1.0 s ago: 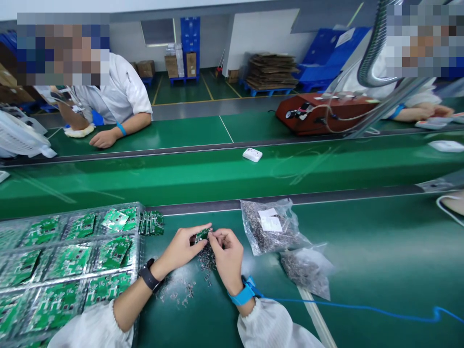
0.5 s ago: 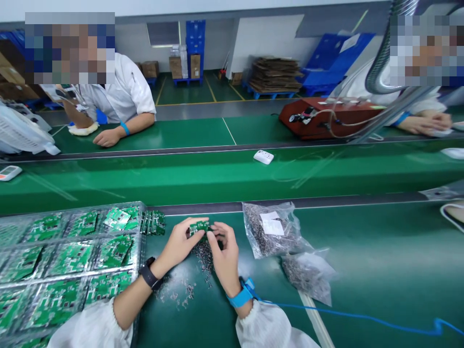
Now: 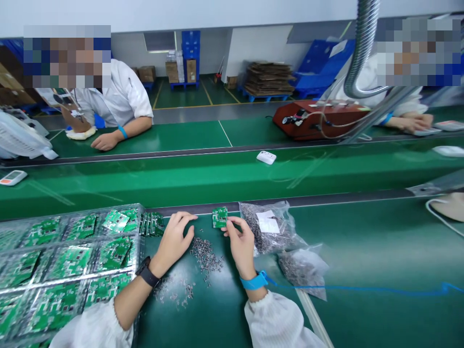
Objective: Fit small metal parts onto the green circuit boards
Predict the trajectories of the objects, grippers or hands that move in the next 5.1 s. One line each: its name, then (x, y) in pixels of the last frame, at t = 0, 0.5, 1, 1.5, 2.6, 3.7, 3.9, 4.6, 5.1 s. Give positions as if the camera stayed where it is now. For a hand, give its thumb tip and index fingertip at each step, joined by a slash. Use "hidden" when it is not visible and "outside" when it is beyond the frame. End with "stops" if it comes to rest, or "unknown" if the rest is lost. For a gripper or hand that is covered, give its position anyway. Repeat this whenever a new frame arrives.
green circuit board: hidden hidden hidden (182, 220) (192, 229) (193, 234) (194, 235) (197, 238) (185, 226)
left hand: (191, 224)/(197, 218) (170, 221)/(170, 209) (163, 218)/(174, 211) (186, 224)/(188, 200) (199, 231)/(201, 228) (201, 232)/(205, 231) (201, 233)/(205, 231) (205, 236)/(207, 234) (196, 226)/(194, 225)
right hand: (228, 220)/(228, 219) (205, 231)/(198, 228) (206, 233)/(203, 235) (208, 234)/(204, 235) (205, 233)/(206, 232) (205, 234)/(202, 233) (205, 235)/(203, 235) (206, 234)/(205, 234) (187, 259)/(185, 263)

